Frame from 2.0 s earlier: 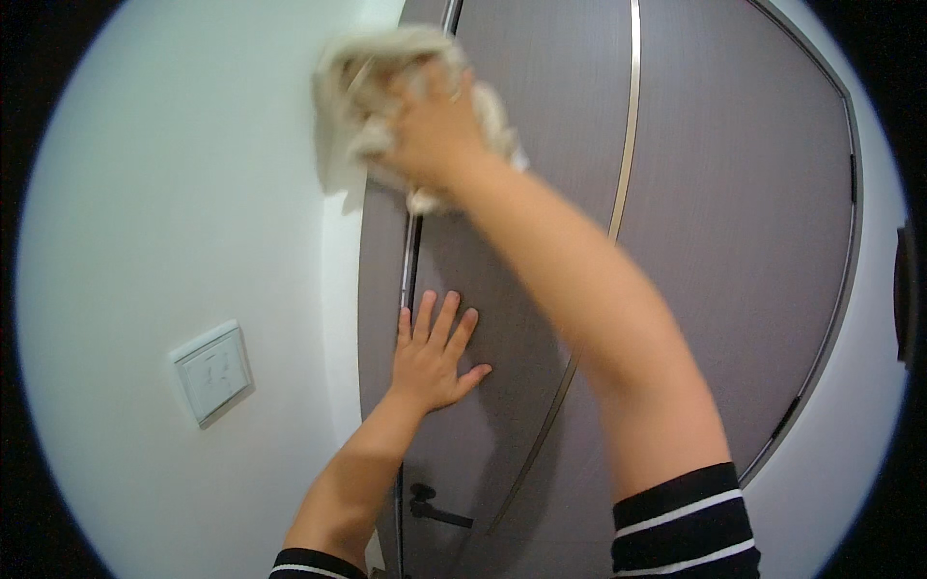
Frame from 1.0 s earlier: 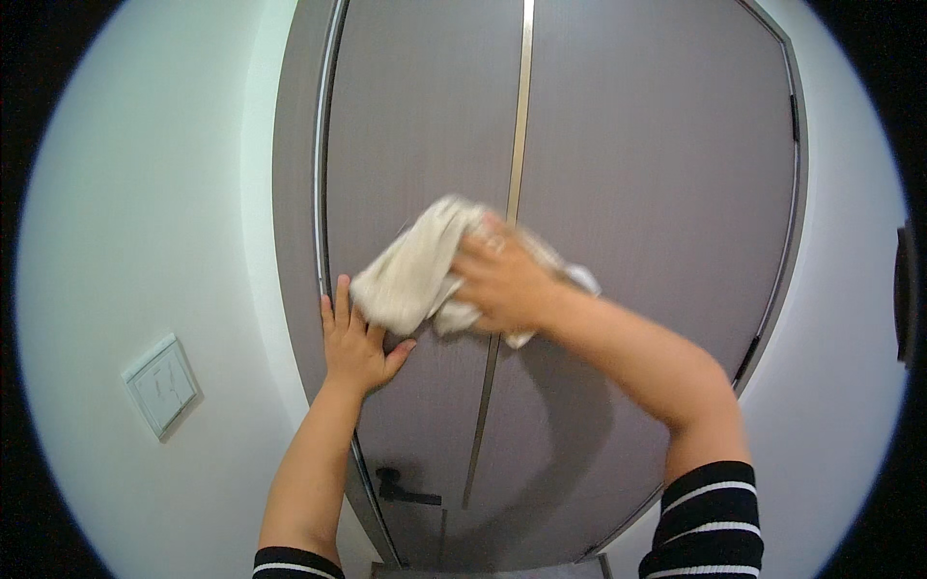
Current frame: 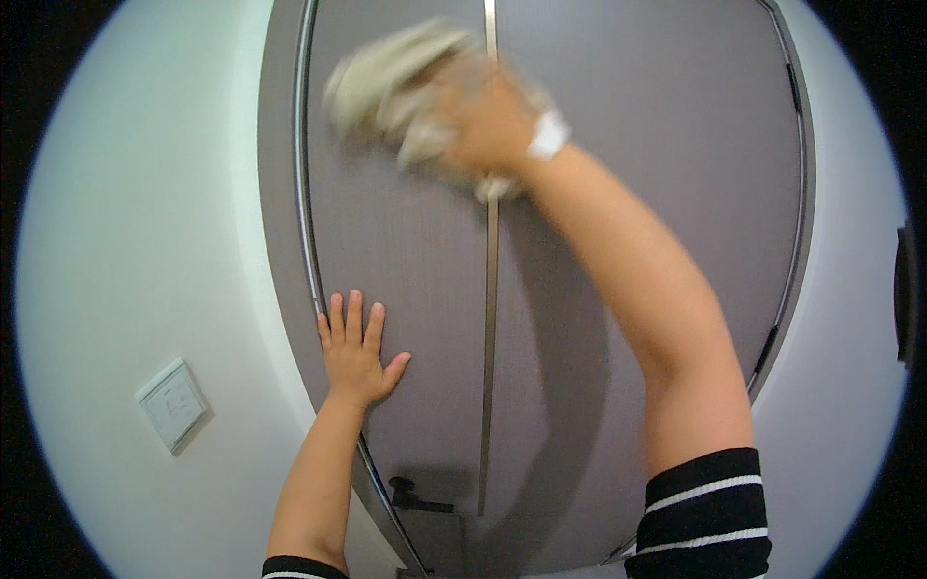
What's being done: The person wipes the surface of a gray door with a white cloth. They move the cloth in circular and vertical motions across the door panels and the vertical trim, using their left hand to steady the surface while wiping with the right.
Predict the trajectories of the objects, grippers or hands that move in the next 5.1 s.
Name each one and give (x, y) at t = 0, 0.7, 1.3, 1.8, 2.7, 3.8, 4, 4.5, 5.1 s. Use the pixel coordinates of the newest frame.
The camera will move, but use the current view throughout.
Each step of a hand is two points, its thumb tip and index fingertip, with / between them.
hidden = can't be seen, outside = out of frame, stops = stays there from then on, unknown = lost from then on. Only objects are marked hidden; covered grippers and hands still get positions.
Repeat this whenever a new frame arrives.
white cloth: (427, 104) (522, 396) (616, 78) (696, 92) (651, 152) (584, 107) (486, 292) (718, 213) (710, 193)
left hand: (405, 353)/(379, 303) (438, 345)/(418, 294) (525, 351)/(496, 293) (531, 356)/(505, 298) (512, 355)/(483, 298) (532, 371)/(515, 314) (518, 393)/(515, 346) (508, 399)/(509, 355) (635, 343)/(636, 285)
right hand: (447, 145)/(434, 108) (539, 412)/(517, 402) (561, 80)/(586, 36) (662, 99)/(676, 53) (655, 206)/(654, 145) (530, 133)/(529, 74) (500, 328)/(476, 303) (663, 247)/(686, 201) (700, 247)/(699, 196)

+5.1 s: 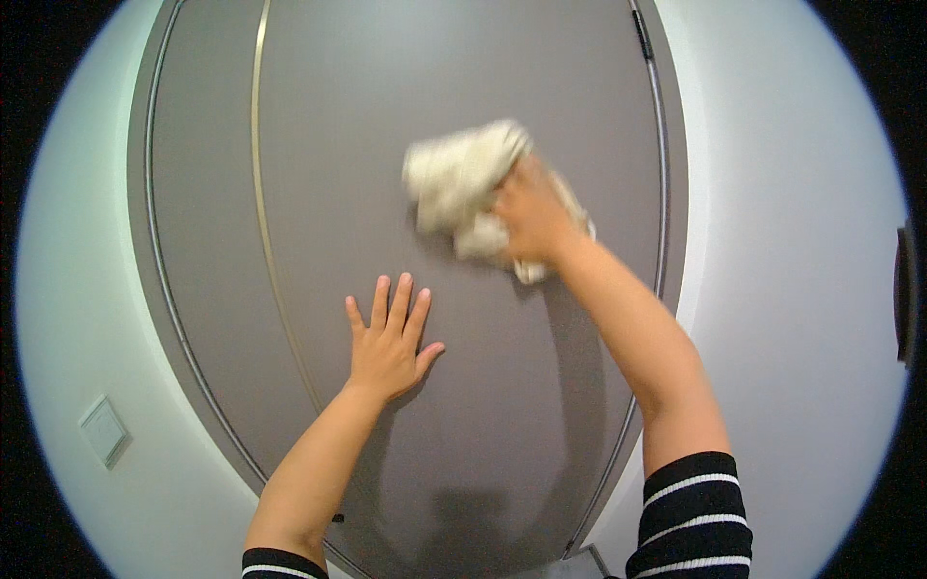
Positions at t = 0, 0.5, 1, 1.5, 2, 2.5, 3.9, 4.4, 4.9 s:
white cloth: (485, 191) (510, 328) (559, 71) (591, 148) (423, 193) (221, 177) (232, 353) (176, 170) (214, 151)
left hand: (438, 348)/(420, 295) (485, 355)/(465, 299) (490, 363)/(469, 304) (500, 365)/(484, 306) (333, 394)/(325, 346) (331, 382)/(309, 332) (326, 416)/(319, 376) (256, 399)/(231, 362) (250, 401)/(234, 370)
right hand: (485, 244)/(474, 198) (502, 348)/(489, 309) (523, 74)/(541, 51) (538, 140)/(572, 114) (446, 237)/(426, 205) (224, 235)/(208, 198) (258, 369)/(239, 360) (172, 225)/(170, 196) (191, 198)/(201, 163)

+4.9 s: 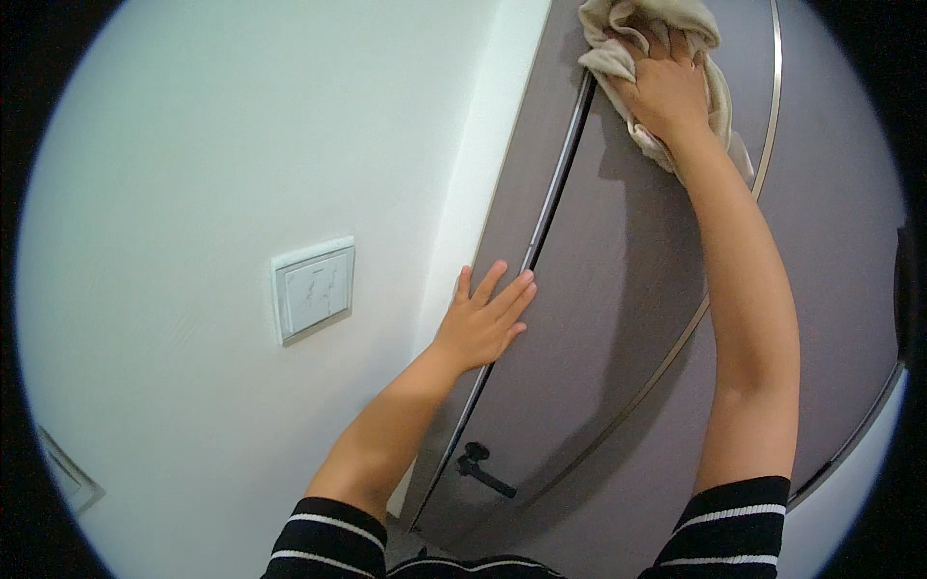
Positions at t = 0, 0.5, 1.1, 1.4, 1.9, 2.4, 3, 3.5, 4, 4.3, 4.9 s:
white cloth: (659, 69) (518, 399) (491, 415) (567, 291) (502, 454) (508, 228) (526, 304) (478, 373) (560, 151) (498, 404) (541, 172)
left hand: (519, 327)/(529, 289) (449, 413)/(458, 384) (465, 456)/(456, 420) (460, 459)/(447, 419) (454, 444)/(441, 402) (538, 260)/(501, 196) (532, 347)/(559, 310) (504, 392)/(511, 356) (592, 194)/(598, 136) (513, 409)/(539, 393) (569, 207)/(556, 152)
right hand: (603, 89)/(624, 63) (536, 415)/(528, 400) (507, 437)/(497, 424) (532, 360)/(519, 323) (507, 454)/(488, 432) (572, 351)/(580, 313) (599, 390)/(615, 363) (599, 391)/(618, 363) (596, 395)/(616, 368) stops

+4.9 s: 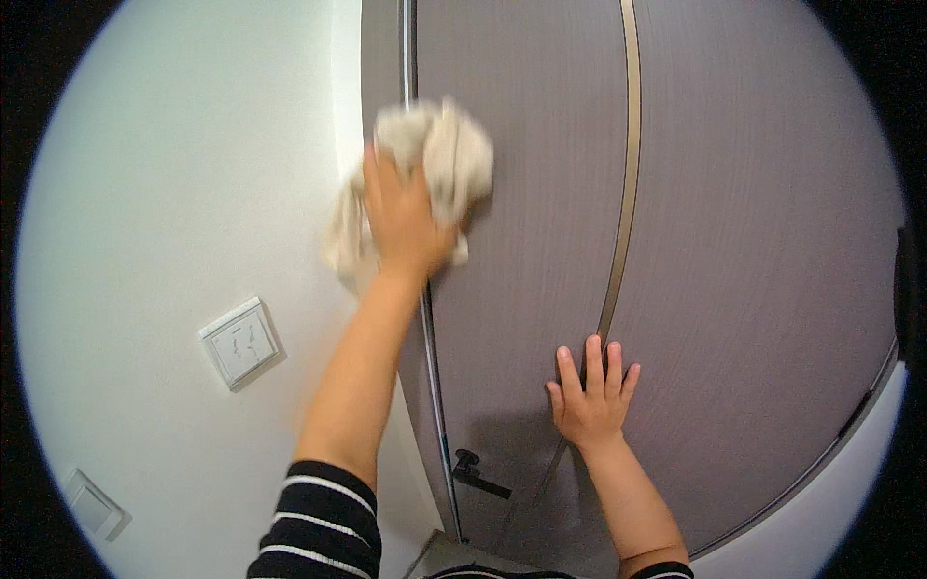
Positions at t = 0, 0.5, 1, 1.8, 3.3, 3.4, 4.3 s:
white cloth: (420, 177) (453, 341) (502, 450) (536, 436) (508, 309) (515, 354) (531, 469)
left hand: (464, 198)/(426, 152) (469, 364)/(470, 325) (522, 459)/(541, 440) (548, 446)/(576, 424) (550, 342)/(519, 286) (543, 379)/(532, 330) (529, 488)/(557, 478)
right hand: (554, 381)/(562, 351) (555, 381)/(567, 349) (574, 427)/(607, 390) (603, 442)/(638, 400) (627, 431)/(650, 413) (625, 433)/(647, 415) (636, 444)/(656, 423)

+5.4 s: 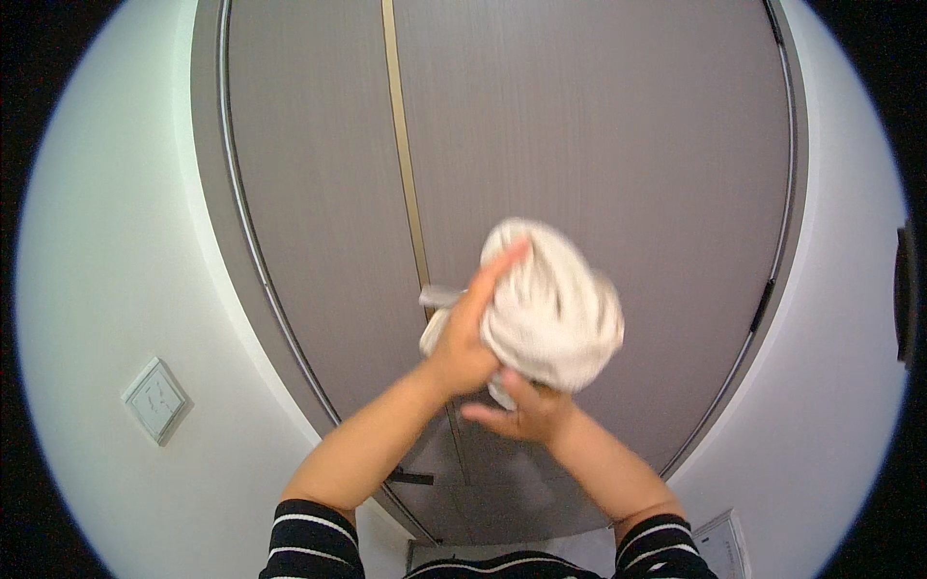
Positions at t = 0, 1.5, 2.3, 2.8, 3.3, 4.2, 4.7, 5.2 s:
white cloth: (542, 310) (560, 219) (285, 279) (470, 360) (520, 484) (287, 410) (347, 500) (352, 496)
gray door with gold stripe: (514, 210) (514, 210) (514, 210) (514, 210) (514, 210) (514, 210) (514, 210) (459, 340)
left hand: (536, 347)/(526, 251) (448, 355)/(425, 304) (422, 490)/(406, 458) (401, 515)/(382, 485) (422, 527)/(404, 498) (347, 527)/(329, 510) (320, 492)/(351, 485) (331, 487)/(341, 477)
right hand: (470, 410)/(478, 378) (520, 277)/(511, 241) (287, 312)/(265, 296) (487, 381)/(469, 368) (540, 494)/(527, 490) (314, 429)/(307, 418) (356, 528)/(332, 520) (392, 473)/(406, 465)

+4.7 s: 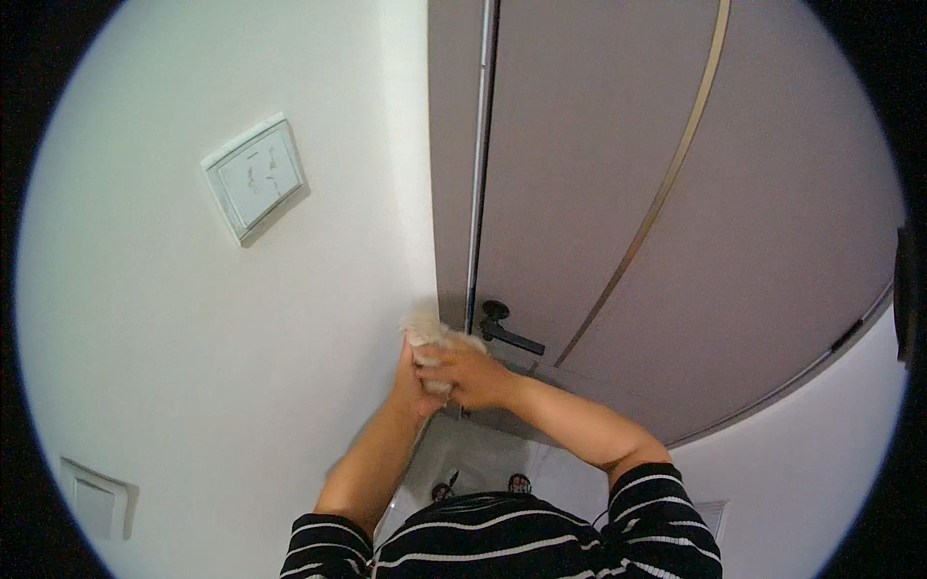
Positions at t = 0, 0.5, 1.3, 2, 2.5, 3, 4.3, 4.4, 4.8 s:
white cloth: (442, 352) (437, 347) (457, 357) (446, 501) (461, 518) (438, 396) (571, 516) (560, 540) (513, 494)
gray door with gold stripe: (659, 203) (651, 217) (727, 282) (690, 457) (708, 423) (631, 263) (661, 404) (665, 406) (658, 408)
left hand: (411, 336)/(447, 334) (418, 332)/(431, 322) (480, 380)/(452, 302) (451, 487)/(460, 483) (480, 507)/(486, 501) (410, 466)/(405, 446) (541, 525)/(552, 545) (518, 544)/(530, 555) (497, 490)/(503, 504)
right hand: (444, 387)/(421, 373) (487, 332)/(503, 328) (486, 465)/(508, 446) (517, 573)/(545, 555) outside/(536, 576) (393, 519)/(454, 517) outside outside outside

